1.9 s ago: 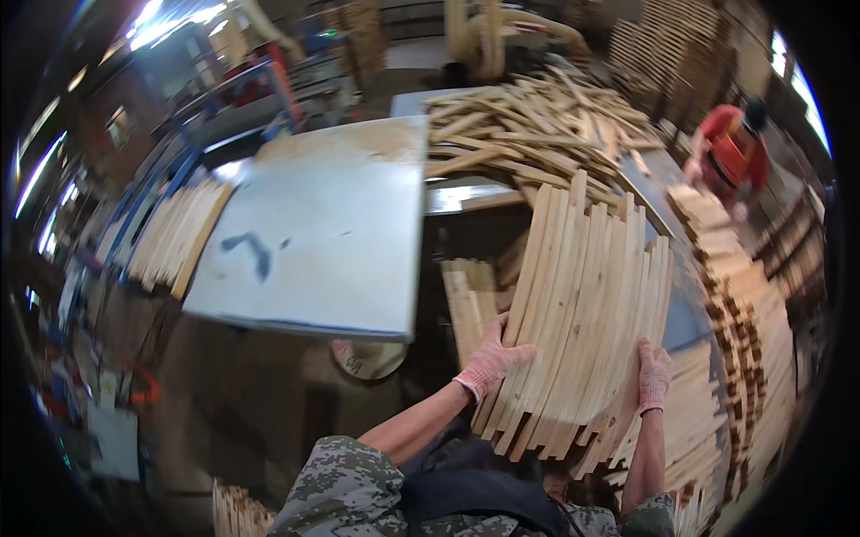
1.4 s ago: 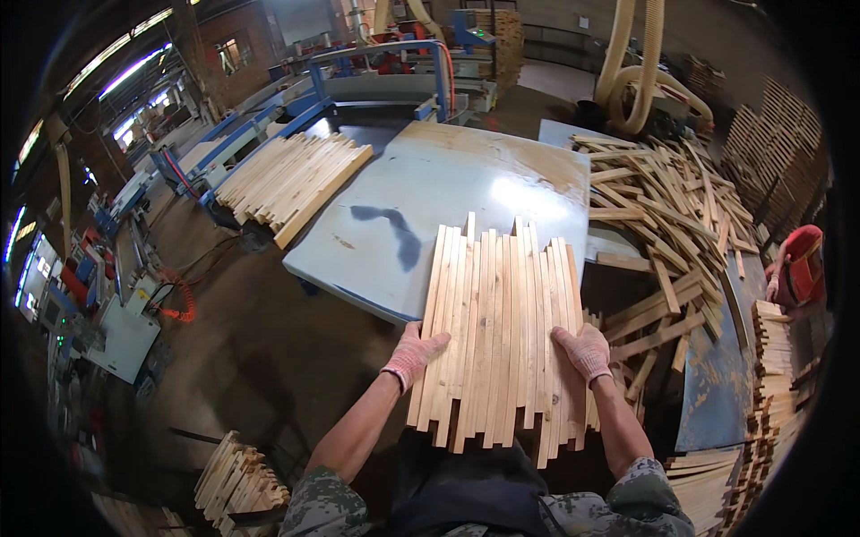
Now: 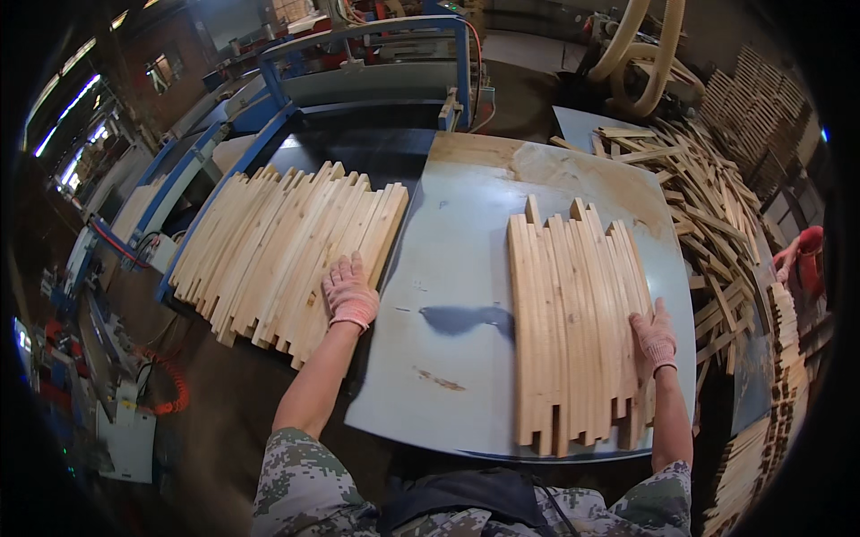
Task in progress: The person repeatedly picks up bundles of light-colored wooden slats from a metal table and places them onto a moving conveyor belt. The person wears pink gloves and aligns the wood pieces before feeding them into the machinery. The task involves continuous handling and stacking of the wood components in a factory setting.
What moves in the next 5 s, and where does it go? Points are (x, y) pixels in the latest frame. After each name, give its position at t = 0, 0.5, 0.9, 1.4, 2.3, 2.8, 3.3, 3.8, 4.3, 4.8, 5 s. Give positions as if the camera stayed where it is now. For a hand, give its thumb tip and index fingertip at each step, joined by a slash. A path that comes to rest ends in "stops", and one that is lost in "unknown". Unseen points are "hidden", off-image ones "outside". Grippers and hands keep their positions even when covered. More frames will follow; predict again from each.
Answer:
left hand: (377, 290)/(355, 253) (222, 272)/(198, 255) (177, 261)/(158, 248) (187, 269)/(190, 263) (362, 422)/(355, 420) (436, 428)/(420, 426) (505, 457)/(491, 444) (604, 463)/(589, 461) (603, 452)/(599, 448) (675, 464)/(666, 461) (679, 463)/(670, 458)
right hand: (637, 319)/(662, 300) (463, 334)/(485, 299) (420, 309)/(442, 279) (419, 295)/(448, 275) (376, 448)/(391, 427) outside outside outside outside (676, 526)/(669, 528) (684, 522)/(677, 524)

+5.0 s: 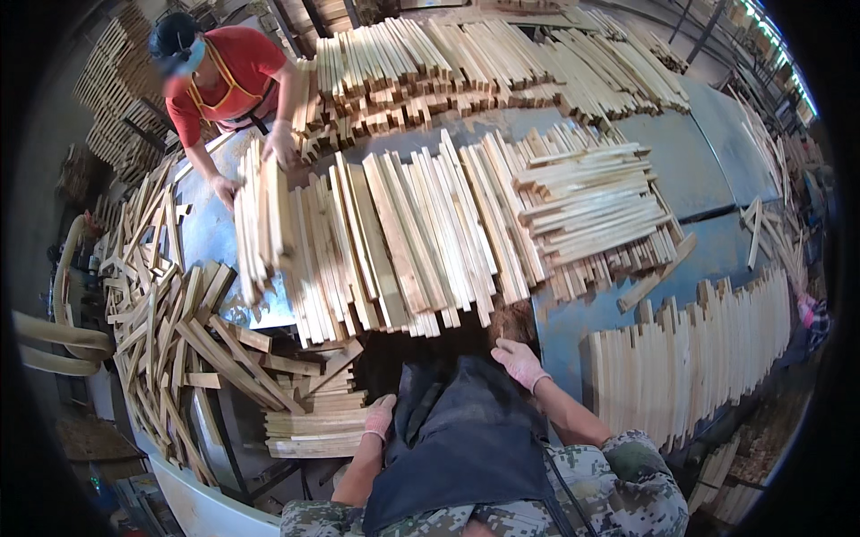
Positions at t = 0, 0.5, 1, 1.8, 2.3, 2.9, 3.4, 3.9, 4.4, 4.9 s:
single wooden slat: hidden (376, 234) (376, 234) (372, 231) (365, 230) (430, 185) (574, 138) (587, 155) (579, 162) (579, 162)
left hand: (393, 396)/(391, 395) (389, 401)/(393, 404) (376, 372)/(381, 377) (381, 348)/(383, 345) (378, 343)/(380, 339) (440, 219)/(430, 213) (556, 150)/(546, 150) (566, 169)/(555, 164) (418, 136)/(402, 137) (369, 103)/(344, 106)
right hand: (493, 352)/(499, 341) (463, 326)/(470, 311) (440, 315)/(455, 285) (382, 297)/(386, 263) (374, 295)/(378, 255) (454, 277)/(464, 243) (595, 259)/(606, 265) (605, 268)/(617, 268) (529, 173)/(535, 162) (459, 99)/(470, 79)

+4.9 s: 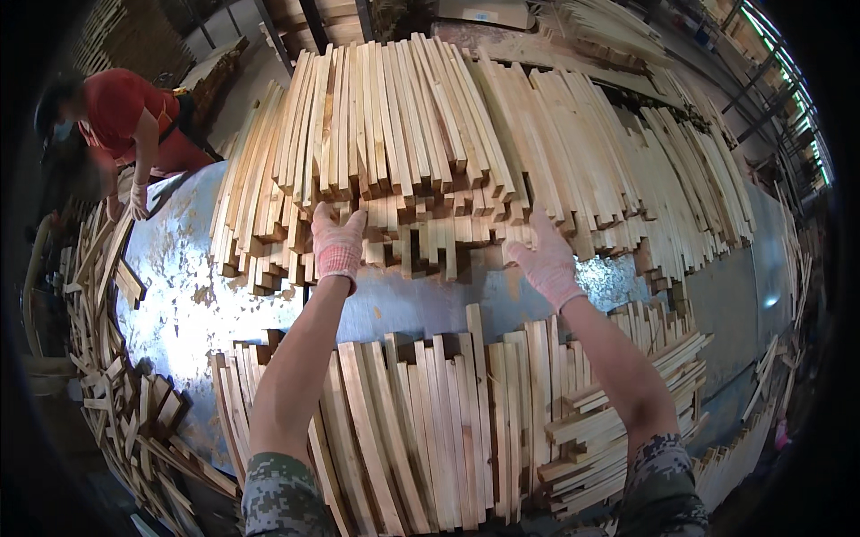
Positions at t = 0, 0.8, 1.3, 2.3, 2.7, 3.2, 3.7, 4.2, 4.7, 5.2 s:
wide bundle of thin pale slats: (403, 118) (392, 120) (407, 145) (430, 284) (436, 335) (628, 407) (624, 406) (628, 407) (649, 406) (649, 406)
small bundle of wooden slats: (298, 128) (298, 128) (298, 128) (298, 128) (298, 128) (298, 128) (298, 128) (298, 128) (298, 128) (321, 130)
left hand: (357, 215)/(317, 205) (352, 186)/(328, 182) (370, 224)/(336, 221) (346, 338)/(323, 304) (357, 415)/(333, 370) (575, 503)/(552, 446) (595, 477)/(567, 456) (606, 466)/(572, 457) (480, 391)/(455, 380) (331, 181)/(277, 153)
right hand: (510, 246)/(535, 204) (478, 190)/(501, 165) (494, 232)/(510, 220) (509, 333)/(517, 301) (523, 412)/(539, 367) (678, 474)/(683, 433) (687, 410)/(686, 408) (692, 405)/(688, 403) (660, 417)/(683, 394) (505, 501)/(515, 478)

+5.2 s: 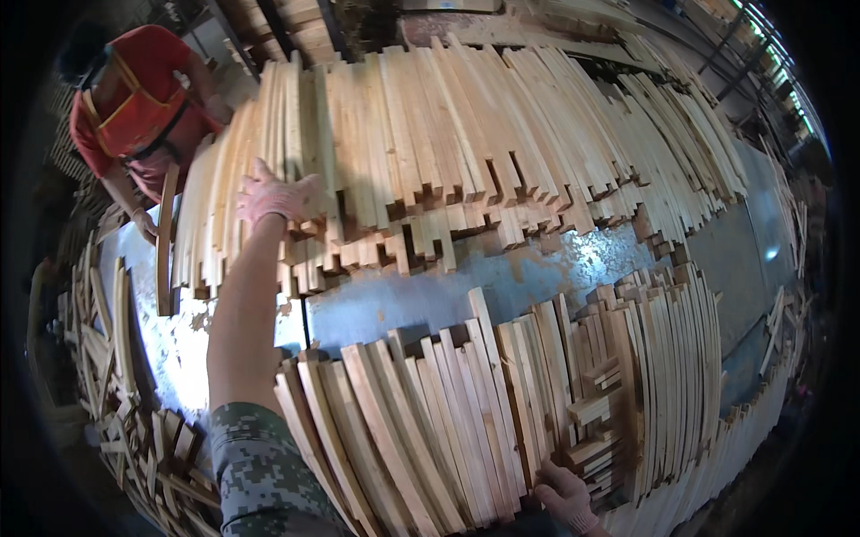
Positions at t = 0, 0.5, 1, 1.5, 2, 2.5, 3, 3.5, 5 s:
small bundle of wooden slats: (296, 134) (277, 150) (331, 204) (731, 366) (699, 442) (680, 451) stops
bundle of mixed-tone wooden slats: (352, 443) (352, 443) (352, 443) (352, 443) (352, 443) (352, 443) (323, 467) (316, 454) (327, 440)
left hand: (313, 183)/(254, 163) (313, 162)/(297, 161) (299, 320)/(296, 279) (659, 454)/(688, 377) (639, 491)/(666, 445) (475, 512)/(447, 494) (309, 508)/(270, 495) (320, 502)/(286, 483) (281, 472)/(269, 458)
right hand: (538, 488)/(545, 463) (520, 496)/(526, 472) (518, 507)/(518, 475) (560, 514)/(564, 485) (556, 524)/(547, 517) (514, 521)/(513, 495) (418, 487)/(439, 453) (406, 481)/(435, 452) outside

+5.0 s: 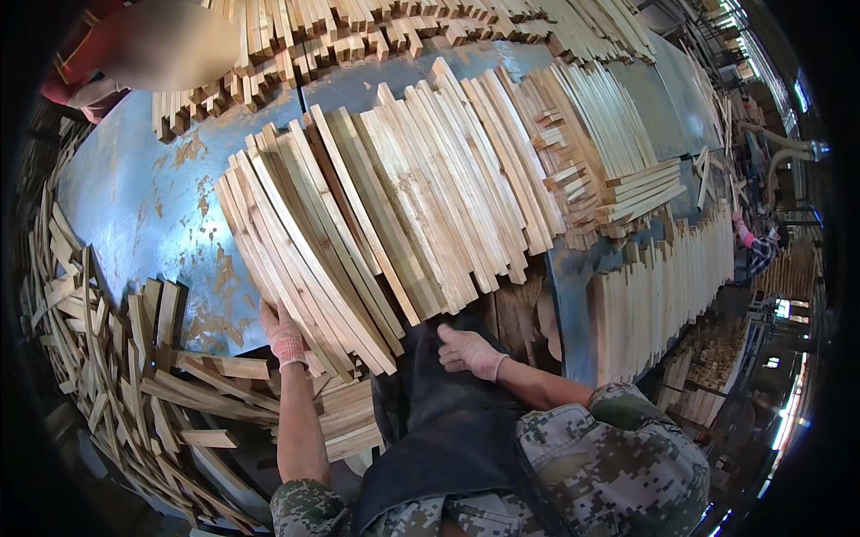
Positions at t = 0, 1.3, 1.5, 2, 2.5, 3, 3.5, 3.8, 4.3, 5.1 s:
bundle of mixed-tone wooden slats: (322, 242) (311, 249) (311, 244) (316, 250) (325, 265) (327, 282) (341, 307) (320, 323) (376, 502) outside
left hand: (279, 298)/(262, 295) (257, 302)/(244, 298) (254, 289)/(231, 278) (257, 285)/(243, 278) (271, 305)/(260, 295) (274, 325)/(265, 302) (311, 380)/(282, 362) (336, 444)/(292, 434) outside outside
right hand: (439, 326)/(436, 342) (407, 294)/(422, 291) (399, 251)/(415, 244) (404, 248)/(409, 246) (398, 268)/(397, 269) (403, 273)/(397, 267) (429, 271)/(420, 271) (397, 247)/(390, 255) (388, 491)/(363, 475) outside

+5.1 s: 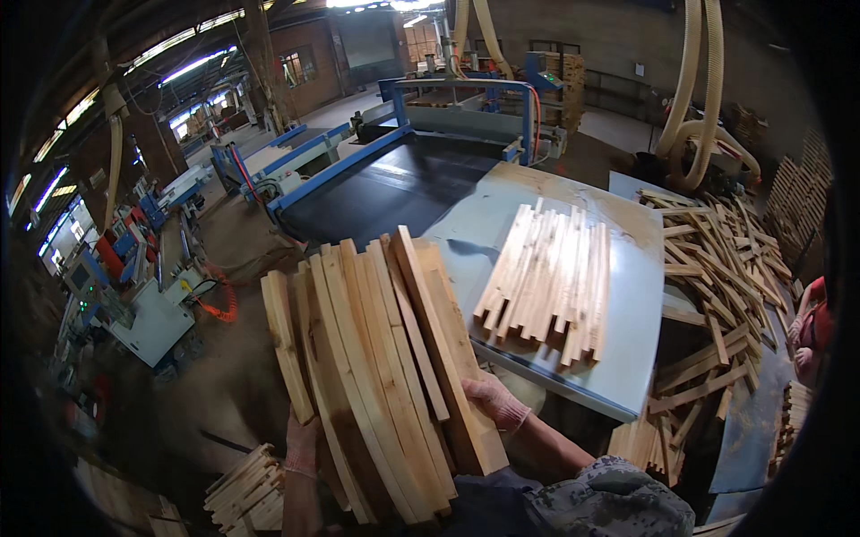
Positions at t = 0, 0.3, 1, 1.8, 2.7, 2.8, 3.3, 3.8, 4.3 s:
bundle of mixed-tone wooden slats: (376, 376) (328, 316) (344, 238) (360, 204) (348, 188) (345, 186) (340, 182) stops
left hand: (319, 417)/(301, 397) (280, 356)/(270, 344) (321, 235)/(325, 237) (337, 197)/(337, 203) (334, 183)/(334, 180) (332, 179)/(332, 176) (332, 180)/(333, 167) stops
right hand: (460, 382)/(449, 374) (390, 313)/(384, 313) (371, 246)/(373, 254) (366, 204)/(381, 212) (349, 189)/(365, 201) (347, 189)/(361, 200) (349, 193)/(369, 188) (344, 182)/(370, 176) (349, 169)/(368, 165)

